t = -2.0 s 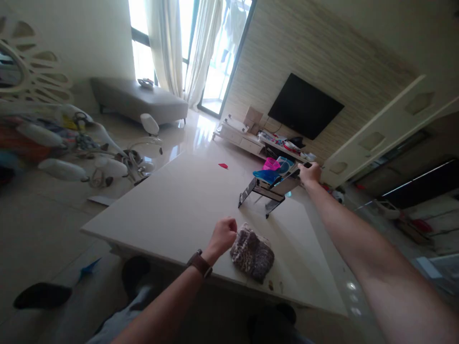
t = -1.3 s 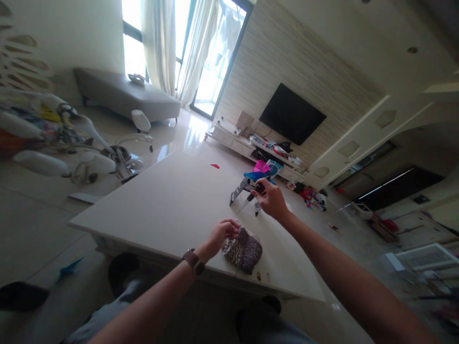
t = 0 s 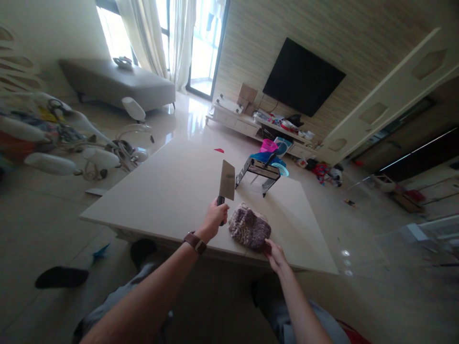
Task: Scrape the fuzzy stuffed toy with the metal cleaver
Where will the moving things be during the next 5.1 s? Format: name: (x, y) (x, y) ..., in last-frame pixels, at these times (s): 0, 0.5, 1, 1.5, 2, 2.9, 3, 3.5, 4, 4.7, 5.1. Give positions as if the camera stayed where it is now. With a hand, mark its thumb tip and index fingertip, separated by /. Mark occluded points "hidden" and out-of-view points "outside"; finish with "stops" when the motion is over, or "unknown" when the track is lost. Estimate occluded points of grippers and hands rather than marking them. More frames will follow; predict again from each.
metal cleaver with black handle: (227, 183) (229, 187) (261, 204) (269, 201) (275, 204) (270, 202) (271, 202) (274, 203) (267, 199) (272, 203) (272, 204)
fuzzy brown and cream stuffed toy: (250, 227) (247, 223) (275, 217) (284, 213) (287, 217) (284, 217) (280, 219) (289, 216) (277, 216) (285, 215) (282, 215)
left hand: (230, 208)/(222, 205) (232, 211)/(223, 206) (256, 219)/(247, 222) (262, 213)/(254, 224) (266, 218)/(256, 229) (261, 218)/(251, 228) (262, 218)/(250, 228) (264, 227)/(253, 227) (262, 224)/(250, 226) (263, 227)/(252, 227) (266, 231)/(254, 231)
right hand: (264, 240)/(266, 243) (253, 227)/(251, 226) (273, 215)/(273, 213) (282, 213)/(282, 209) (279, 214)/(279, 212) (274, 214)/(275, 212) (270, 215)/(271, 212) (277, 212)/(278, 210) (271, 216)/(271, 212) (278, 213)/(279, 209) (272, 214)/(275, 210)

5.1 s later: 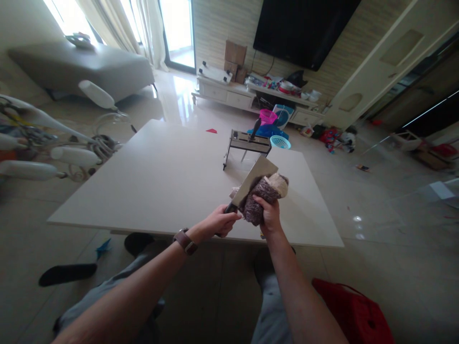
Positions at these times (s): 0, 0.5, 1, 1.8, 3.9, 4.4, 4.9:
metal cleaver with black handle: (252, 183) (252, 186) (253, 198) (248, 186) (249, 175) (251, 176) (247, 175)
fuzzy brown and cream stuffed toy: (263, 196) (269, 194) (281, 194) (261, 197) (260, 189) (259, 193) (254, 193)
left hand: (244, 217)/(232, 217) (241, 219)/(230, 219) (240, 224)/(228, 222) (244, 218)/(229, 218) (244, 202)/(232, 205) (242, 212)/(233, 211) (242, 209)/(231, 210)
right hand: (253, 195)/(259, 189) (263, 193)/(265, 189) (273, 190)/(277, 188) (253, 195)/(257, 189) (253, 188)/(252, 187) (247, 196)/(254, 189) (241, 196)/(250, 188)

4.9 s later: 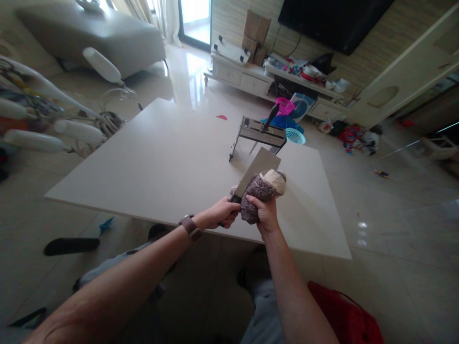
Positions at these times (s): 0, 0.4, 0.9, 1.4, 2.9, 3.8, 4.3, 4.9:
metal cleaver with black handle: (255, 172) (253, 172) (258, 177) (258, 187) (249, 196) (250, 198) (256, 191) (258, 189)
fuzzy brown and cream stuffed toy: (261, 193) (265, 190) (267, 192) (291, 191) (287, 191) (292, 188) (287, 188) (293, 190)
left hand: (245, 210)/(232, 209) (236, 204)/(224, 202) (245, 210)/(232, 208) (239, 211)/(225, 211) (227, 212)/(215, 210) (230, 215)/(215, 211) (239, 213)/(224, 210) (241, 211)/(228, 211)
right hand: (246, 195)/(256, 186) (251, 194)/(261, 182) (255, 190)/(260, 184) (279, 185)/(283, 183) (280, 186)/(280, 182) (281, 186)/(285, 180) (281, 184)/(281, 180) (284, 184)/(287, 181)

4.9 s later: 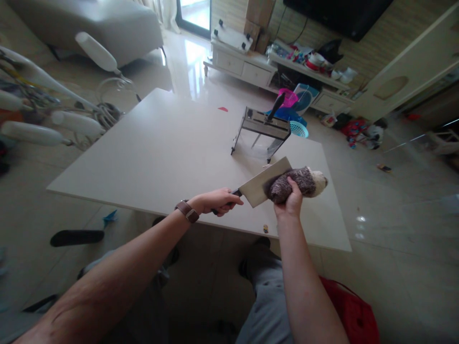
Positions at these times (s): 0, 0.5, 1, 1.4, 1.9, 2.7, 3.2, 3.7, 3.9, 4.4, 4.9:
metal cleaver with black handle: (261, 183) (258, 179) (261, 178) (262, 176) (259, 177) (258, 168) (256, 165) (255, 166) (257, 163) stops
fuzzy brown and cream stuffed toy: (296, 183) (280, 181) (286, 182) (286, 181) (280, 181) (271, 182) (267, 182) (267, 182) (265, 181) stops
right hand: (287, 178)/(290, 174) (269, 179)/(275, 174) (272, 179)/(282, 174) (274, 180)/(279, 175) (270, 179)/(278, 173) (258, 183)/(266, 175) (256, 182)/(261, 176) (254, 184)/(260, 176) (251, 184)/(259, 175) (247, 187)/(258, 177) (247, 186)/(256, 176)

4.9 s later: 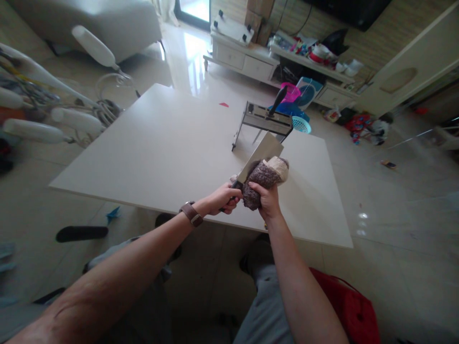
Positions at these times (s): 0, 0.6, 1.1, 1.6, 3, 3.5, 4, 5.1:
metal cleaver with black handle: (257, 159) (254, 158) (258, 166) (255, 165) (255, 170) (257, 186) (257, 187) (255, 183)
fuzzy brown and cream stuffed toy: (263, 180) (264, 180) (270, 179) (270, 180) (268, 185) (293, 180) (296, 181) (278, 183)
left hand: (243, 199)/(233, 197) (238, 190)/(226, 193) (246, 197)/(234, 201) (243, 192)/(226, 195) (244, 196)/(228, 198) (237, 204)/(222, 205) (236, 205)/(223, 206) (241, 206)/(230, 206)
right hand: (248, 183)/(257, 173) (250, 186)/(258, 174) (259, 179)/(264, 174) (255, 183)/(263, 172) (256, 182)/(261, 178) (282, 176)/(282, 173) (288, 175)/(288, 171) (272, 178)/(271, 175)

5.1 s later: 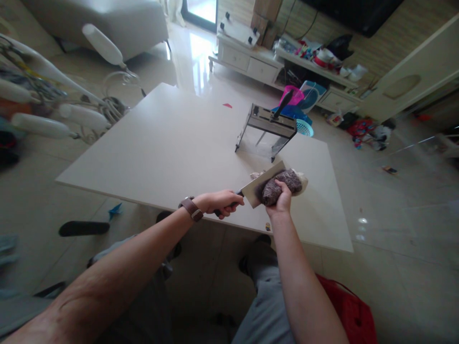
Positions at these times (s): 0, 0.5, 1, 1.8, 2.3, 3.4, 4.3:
metal cleaver with black handle: (260, 184) (258, 172) (261, 167) (261, 162) (262, 160) (257, 165) (320, 292)
fuzzy brown and cream stuffed toy: (281, 185) (271, 183) (274, 181) (271, 182) (270, 180) (262, 190) (338, 329)
left hand: (244, 206)/(234, 206) (246, 200)/(235, 202) (245, 199)/(234, 198) (241, 201)/(233, 195) (246, 204)/(238, 199) (237, 206)/(226, 204) outside
right hand: (275, 180)/(274, 177) (261, 181)/(263, 177) (261, 182)/(267, 174) (257, 187)/(266, 176) (255, 183)/(265, 175) (246, 194)/(255, 180) outside/(320, 275)

